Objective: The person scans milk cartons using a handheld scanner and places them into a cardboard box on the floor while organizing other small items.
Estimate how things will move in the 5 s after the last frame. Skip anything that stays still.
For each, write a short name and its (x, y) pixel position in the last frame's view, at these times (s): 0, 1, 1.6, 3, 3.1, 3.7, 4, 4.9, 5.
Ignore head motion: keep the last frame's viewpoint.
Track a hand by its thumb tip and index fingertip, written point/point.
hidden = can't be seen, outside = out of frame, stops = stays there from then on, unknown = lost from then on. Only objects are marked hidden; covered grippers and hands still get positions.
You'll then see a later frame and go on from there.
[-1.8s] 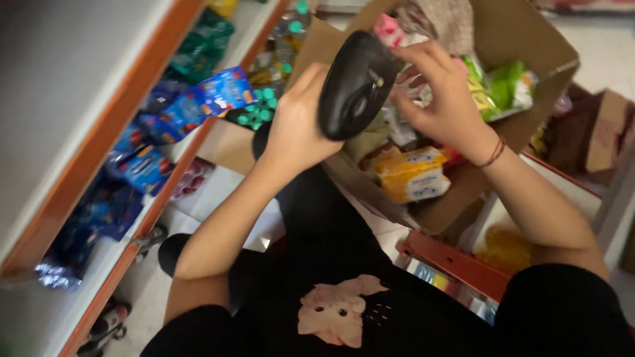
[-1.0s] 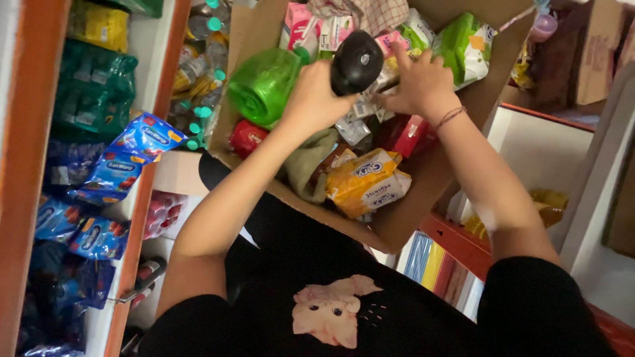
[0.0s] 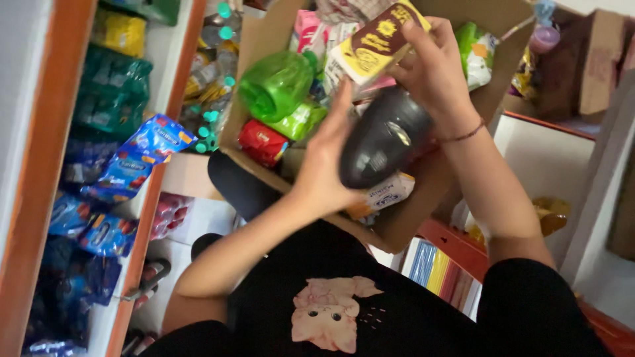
black handheld barcode scanner: (385, 137) (284, 204) (280, 220) (216, 306) (176, 344) outside outside outside outside
yellow chocolate Ultra Milk carton: (380, 42) (316, 98) (323, 113) (151, 268) (105, 287) outside hidden hidden hidden
left hand: (385, 168)/(366, 122) (308, 226)/(292, 201) (304, 240)/(291, 218) (253, 329)/(215, 291) outside/(165, 319) outside outside outside outside
right hand: (405, 32)/(410, 25) (349, 82)/(306, 71) (345, 113)/(311, 67) (193, 174)/(148, 208) (145, 196)/(112, 216) outside outside outside outside

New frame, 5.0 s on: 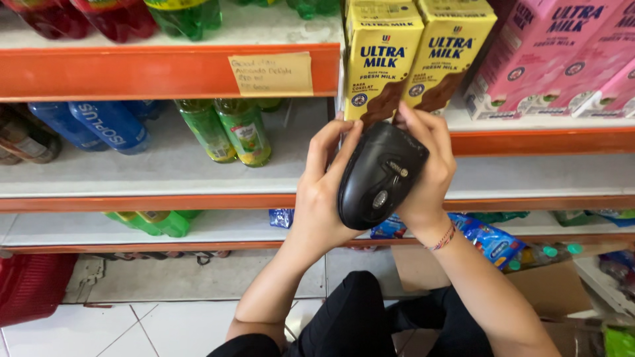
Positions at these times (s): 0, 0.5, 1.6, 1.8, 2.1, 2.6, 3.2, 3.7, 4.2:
black handheld barcode scanner: (380, 176) (374, 185) (388, 283) (451, 307) outside outside outside outside outside
left hand: (383, 198)/(359, 124) (377, 205)/(354, 130) (399, 263)/(401, 228) (457, 302)/(465, 266) outside/(602, 341) outside outside outside outside
right hand: (384, 141)/(404, 104) (388, 141)/(404, 113) (419, 189)/(434, 157) (505, 252)/(519, 210) outside outside outside outside outside

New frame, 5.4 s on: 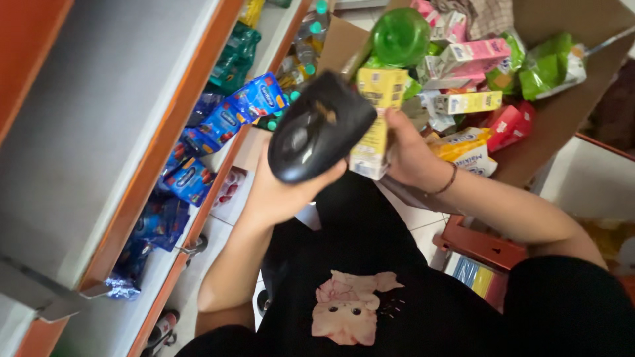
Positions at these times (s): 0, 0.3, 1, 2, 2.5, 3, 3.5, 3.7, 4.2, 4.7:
black handheld barcode scanner: (317, 127) (323, 185) (176, 232) outside outside outside (1, 225) (19, 231) (27, 249) (21, 246)
yellow chocolate Ultra Milk carton: (377, 119) (374, 106) (237, 146) outside outside outside outside outside outside outside
left hand: (341, 171)/(331, 137) (335, 216)/(327, 188) (217, 255)/(184, 217) (30, 250)/outside (22, 232)/outside (23, 219)/outside (25, 213)/outside (27, 223)/outside outside outside
right hand: (383, 113)/(358, 100) (401, 95)/(351, 79) (261, 145)/(228, 130) outside outside outside outside outside outside outside

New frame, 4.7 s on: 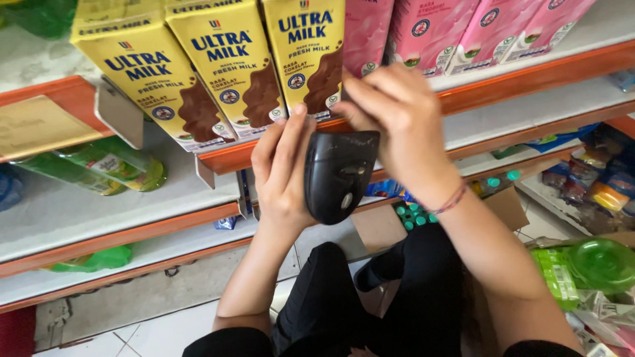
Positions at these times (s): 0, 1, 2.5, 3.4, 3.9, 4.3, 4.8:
black handheld barcode scanner: (340, 176) (361, 166) (373, 162) (367, 169) (358, 181) (348, 185) (352, 180)
yellow chocolate Ultra Milk carton: (308, 50) (313, 55) (319, 68) (317, 67) (316, 60) (316, 59) (314, 56)
pink strawberry Ultra Milk carton: (367, 35) (367, 35) (380, 34) (389, 32) (390, 43) (391, 52) (391, 52)
left hand: (325, 156)/(306, 122) (337, 155)/(338, 116) (347, 160)/(345, 123) (377, 183)/(345, 122) (349, 177)/(338, 129) (329, 172)/(331, 132) (331, 162)/(335, 128)
right hand: (340, 102)/(352, 71) (398, 17)/outside (405, 32)/outside (431, 12)/outside unknown

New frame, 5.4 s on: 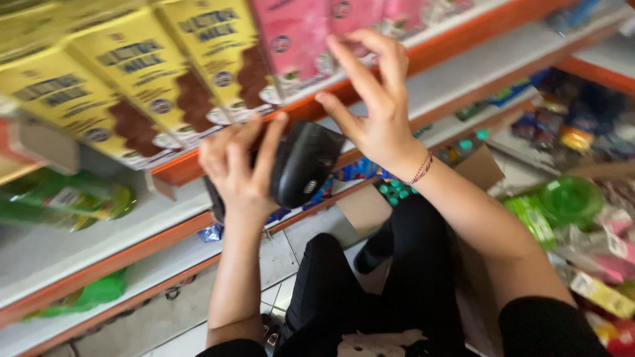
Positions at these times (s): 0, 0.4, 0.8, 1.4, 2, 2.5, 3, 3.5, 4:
black handheld barcode scanner: (306, 164) (360, 186) (529, 215) (601, 231) (579, 211) (396, 284) outside outside outside
pink strawberry Ultra Milk carton: hidden (627, 218) (627, 218) (633, 232) (621, 194) (382, 211) (291, 246) (243, 253) (218, 272)
left hand: (286, 145)/(275, 115) (359, 173)/(355, 159) (513, 211)/(535, 190) (574, 241)/(592, 223) (557, 238)/(570, 199) (393, 307)/(386, 260) outside outside outside
right hand: (320, 95)/(339, 38) (488, 186)/(500, 155) (601, 250)/(629, 223) (617, 259)/(632, 257) outside (395, 223)/(384, 191) (287, 261)/(276, 224) (243, 261)/(227, 237) (216, 277)/(200, 258)

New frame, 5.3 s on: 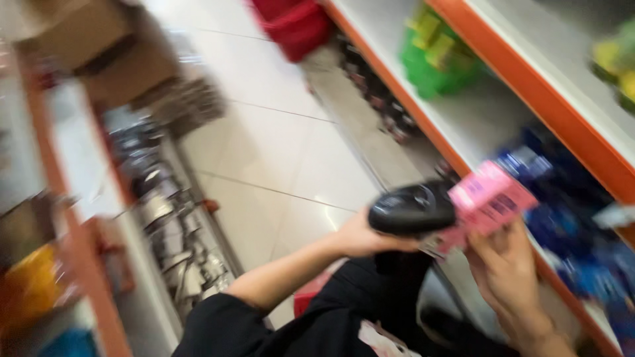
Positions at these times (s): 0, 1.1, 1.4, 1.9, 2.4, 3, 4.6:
black handheld barcode scanner: (413, 209) (628, 338) outside outside outside outside hidden
pink strawberry Ultra Milk carton: (480, 206) outside hidden hidden hidden hidden hidden
left hand: (412, 248)/(420, 210) (598, 352)/outside outside outside outside outside unknown
right hand: (474, 233)/(495, 198) outside unknown

